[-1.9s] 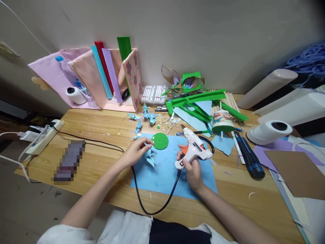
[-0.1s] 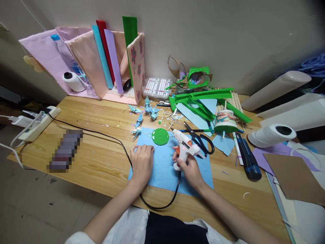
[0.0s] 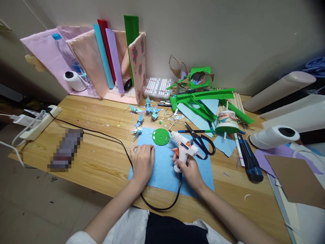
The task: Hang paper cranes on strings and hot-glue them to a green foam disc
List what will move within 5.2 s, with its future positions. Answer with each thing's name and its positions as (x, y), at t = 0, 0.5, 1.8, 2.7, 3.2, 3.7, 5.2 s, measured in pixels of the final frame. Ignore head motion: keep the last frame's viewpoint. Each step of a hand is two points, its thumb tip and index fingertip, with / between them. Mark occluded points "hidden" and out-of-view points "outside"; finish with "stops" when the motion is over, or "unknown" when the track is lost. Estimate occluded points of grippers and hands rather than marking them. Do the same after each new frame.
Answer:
white hot glue gun: (184, 148) (182, 149) (179, 149) (179, 150) (179, 149) (182, 150) (102, 118)
left hand: (153, 149)/(154, 149) (155, 148)/(155, 149) (154, 149)/(155, 149) (153, 148)/(155, 149) (153, 148)/(155, 149) (154, 148)/(154, 147) (87, 142)/(94, 141)
right hand: (177, 158)/(173, 151) (175, 162)/(171, 156) (177, 161)/(173, 163) (177, 162)/(177, 167) (177, 162)/(177, 166) (178, 162)/(174, 161) (96, 127)/(102, 120)

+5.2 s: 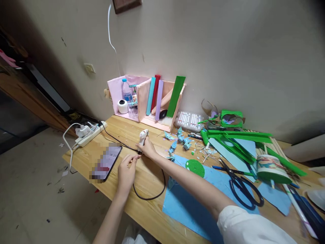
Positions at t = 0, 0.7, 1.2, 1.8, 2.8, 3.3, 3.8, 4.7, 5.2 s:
left hand: (138, 156)/(140, 157) (192, 155)/(193, 155) (211, 156)/(209, 158) (212, 151)/(210, 153) (218, 151)/(214, 154) (207, 169)/(205, 171) (193, 161)/(195, 154) (193, 163)/(196, 158) (192, 164)/(197, 159)
right hand: (137, 144)/(142, 139) (218, 148)/(216, 149) (214, 148)/(212, 150) (215, 148)/(213, 151) (220, 153)/(219, 153) (209, 168)/(208, 170) (202, 171)/(199, 173) (197, 171)/(194, 173) (196, 171)/(196, 174)

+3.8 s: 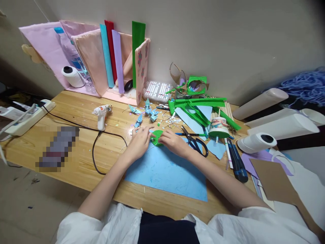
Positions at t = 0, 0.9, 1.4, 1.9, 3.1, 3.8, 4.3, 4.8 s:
blue paper crane on a string: hidden hidden hidden hidden hidden (132, 138) (128, 128) (128, 129)
left hand: (151, 133)/(155, 127) (153, 136)/(157, 130) (153, 136)/(158, 131) (153, 136)/(158, 131) (153, 136)/(158, 132) (135, 141)/(136, 135) (125, 132)/(126, 124) (98, 132)/(101, 131)
right hand: (160, 141)/(159, 143) (157, 142)/(156, 144) (156, 142)/(157, 144) (157, 144)/(157, 146) (160, 140)/(159, 141) (159, 146)/(155, 127) (146, 137)/(145, 126) (90, 126)/(89, 123)

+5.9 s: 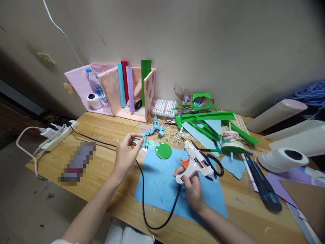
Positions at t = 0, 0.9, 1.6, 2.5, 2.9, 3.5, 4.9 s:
white hot glue gun: (196, 163) (198, 161) (191, 162) (182, 164) (179, 163) (179, 163) (191, 164)
left hand: (143, 140)/(141, 138) (155, 163)/(154, 166) (156, 160)/(155, 162) (155, 159)/(156, 160) (155, 159)/(156, 161) (156, 159)/(156, 160) (160, 157)/(156, 151)
right hand: (183, 173)/(177, 174) (188, 172)/(183, 169) (183, 173)/(177, 176) (179, 174)/(175, 175) (178, 173)/(176, 178) (177, 174)/(177, 179) (185, 174)/(181, 173)

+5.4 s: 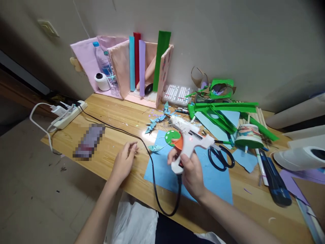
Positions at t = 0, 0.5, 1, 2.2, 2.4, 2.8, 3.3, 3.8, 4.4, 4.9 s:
white hot glue gun: (189, 139) (125, 114) hidden (126, 111) stops
left hand: (134, 145)/(136, 143) (112, 131)/(114, 128) (124, 128)/(123, 125) (154, 123)/(156, 120) (156, 126)/(159, 124) stops
right hand: (179, 152)/(172, 158) (115, 122)/(122, 116) unknown

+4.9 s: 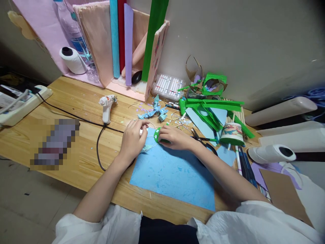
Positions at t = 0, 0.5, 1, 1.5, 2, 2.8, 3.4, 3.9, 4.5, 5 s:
white hot glue gun: (107, 105) (107, 105) (107, 105) (101, 109) (202, 146) (211, 155) (212, 156) (209, 156) (199, 156) (189, 159)
blue paper crane on a string: (147, 148) (144, 150) (139, 129) stops
blue paper crane on a string: hidden hidden hidden hidden hidden (165, 159) hidden hidden (139, 153) (137, 149)
left hand: (146, 126)/(150, 124) (147, 155)/(147, 147) (138, 132)/(140, 123) (106, 120)/(106, 122) (173, 147)/(173, 147) (159, 151)/(162, 156) (163, 157)/(165, 157) (155, 157)/(158, 158) (159, 153)/(158, 154) (157, 151)/(156, 152)
right hand: (161, 142)/(159, 143) (164, 146)/(162, 126) (158, 143)/(162, 128) (118, 151)/(115, 137) (189, 153)/(180, 146) (200, 160)/(192, 155) (199, 161)/(193, 157) (197, 161)/(192, 153) (191, 165)/(182, 157) (182, 171)/(175, 162)

